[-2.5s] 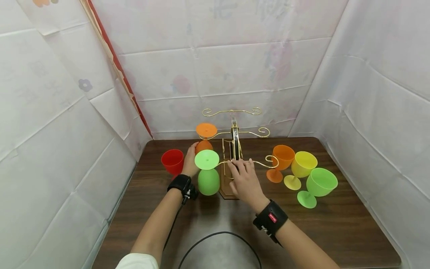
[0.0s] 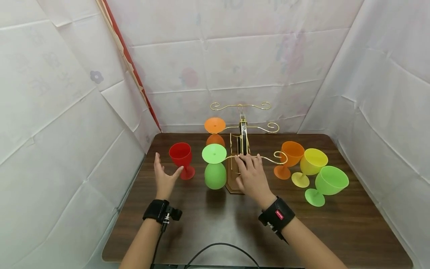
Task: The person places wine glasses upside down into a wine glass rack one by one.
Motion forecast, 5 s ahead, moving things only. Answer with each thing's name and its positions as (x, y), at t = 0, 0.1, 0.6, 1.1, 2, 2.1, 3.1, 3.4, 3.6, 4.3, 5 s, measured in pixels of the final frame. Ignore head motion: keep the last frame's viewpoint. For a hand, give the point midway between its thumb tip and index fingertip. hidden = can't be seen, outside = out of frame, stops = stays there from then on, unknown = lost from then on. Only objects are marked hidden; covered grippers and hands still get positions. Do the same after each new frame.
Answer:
red plastic wine glass: (182, 158) (182, 158) (182, 158) (182, 158) (179, 157) (179, 160) (180, 182) (187, 188) (190, 189) (210, 188) (236, 193)
left hand: (163, 160) (165, 160) (173, 159) (175, 158) (172, 157) (172, 159) (174, 182) (182, 189) (187, 190) (206, 188) (232, 193)

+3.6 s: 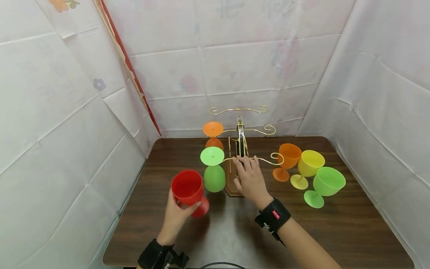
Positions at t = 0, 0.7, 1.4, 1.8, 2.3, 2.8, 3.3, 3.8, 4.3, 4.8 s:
red plastic wine glass: (189, 190) (208, 189) (233, 193) (237, 194) (237, 200) (233, 211) (234, 210) (232, 201) (237, 197) (233, 197)
left hand: (185, 191) (204, 190) (229, 193) (232, 194) (222, 193) (225, 197) (225, 199) (222, 195) (227, 195) (225, 201)
right hand: (230, 168) (230, 167) (234, 192) (234, 193) (234, 202) (225, 222) (225, 222) (242, 209) (236, 194) (227, 199)

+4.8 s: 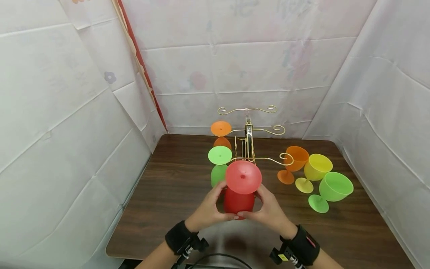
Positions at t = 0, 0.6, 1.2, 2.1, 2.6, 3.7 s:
red plastic wine glass: (241, 196) (222, 195) (194, 189) (181, 166) (191, 151) (203, 129)
left hand: (232, 199) (215, 195) (187, 194) (174, 168) (183, 153) (197, 133)
right hand: (234, 197) (230, 189) (237, 168) stops

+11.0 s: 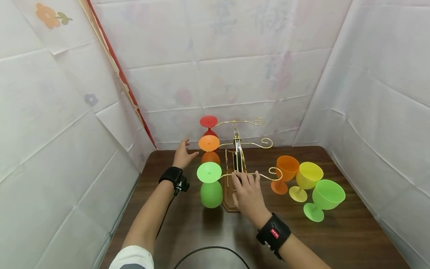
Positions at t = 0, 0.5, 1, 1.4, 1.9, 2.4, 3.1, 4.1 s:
left hand: (187, 146) (186, 157) (185, 172) (191, 190) (199, 198) (218, 203) (222, 203) (222, 202)
right hand: (228, 183) (228, 182) (229, 183) (229, 182) (230, 182) (230, 182) (237, 186) (333, 178)

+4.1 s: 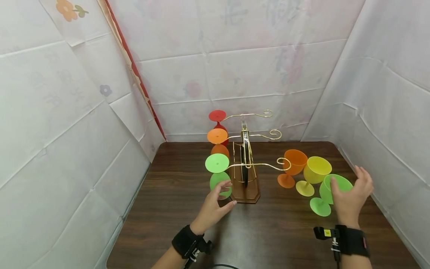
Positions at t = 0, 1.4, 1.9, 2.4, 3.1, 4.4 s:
green plastic wine glass: (333, 192) (335, 192) (334, 182) (312, 190) (274, 196) (250, 206)
left hand: (228, 192) (227, 195) (227, 195) (227, 195) (232, 197) (241, 204)
right hand: (341, 173) (335, 188) (333, 180) (311, 186) (270, 194) (245, 205)

